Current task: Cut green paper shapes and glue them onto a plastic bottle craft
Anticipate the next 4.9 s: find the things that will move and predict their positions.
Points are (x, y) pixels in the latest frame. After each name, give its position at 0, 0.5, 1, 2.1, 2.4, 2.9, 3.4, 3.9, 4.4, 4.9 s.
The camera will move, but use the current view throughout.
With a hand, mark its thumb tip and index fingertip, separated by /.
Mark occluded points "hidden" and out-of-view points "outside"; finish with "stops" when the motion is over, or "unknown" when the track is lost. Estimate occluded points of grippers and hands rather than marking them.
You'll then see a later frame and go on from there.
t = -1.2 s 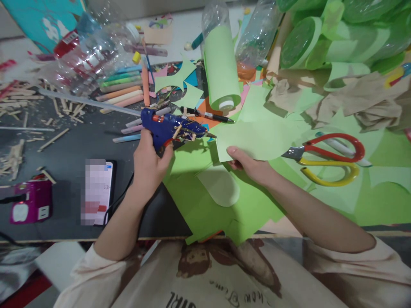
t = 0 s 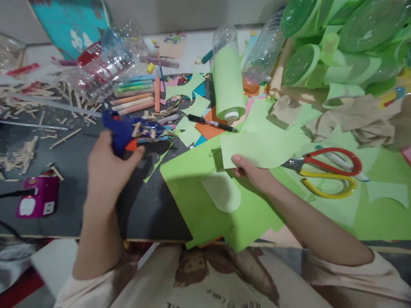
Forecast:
blue hot glue gun: (127, 130) (77, 139) (80, 143) stops
light green rounded paper cutout: (256, 149) (268, 142) (270, 143) (256, 148) (252, 150) (249, 151) stops
thin green paper strip: (216, 151) (216, 151) hidden (206, 140) (210, 144) (213, 148) stops
left hand: (139, 146)/(122, 143) (88, 135)/(82, 132) (220, 154)/(216, 150) (217, 145)/(209, 157) (218, 151)/(217, 140) (221, 155)/(221, 152) (222, 156)/(222, 153) (222, 157)/(220, 153) stops
right hand: (231, 154)/(241, 178) (242, 142)/(242, 167) (243, 141)/(241, 167) (231, 149)/(231, 175) (229, 151)/(230, 177) (226, 155)/(229, 179) (224, 155)/(230, 179) stops

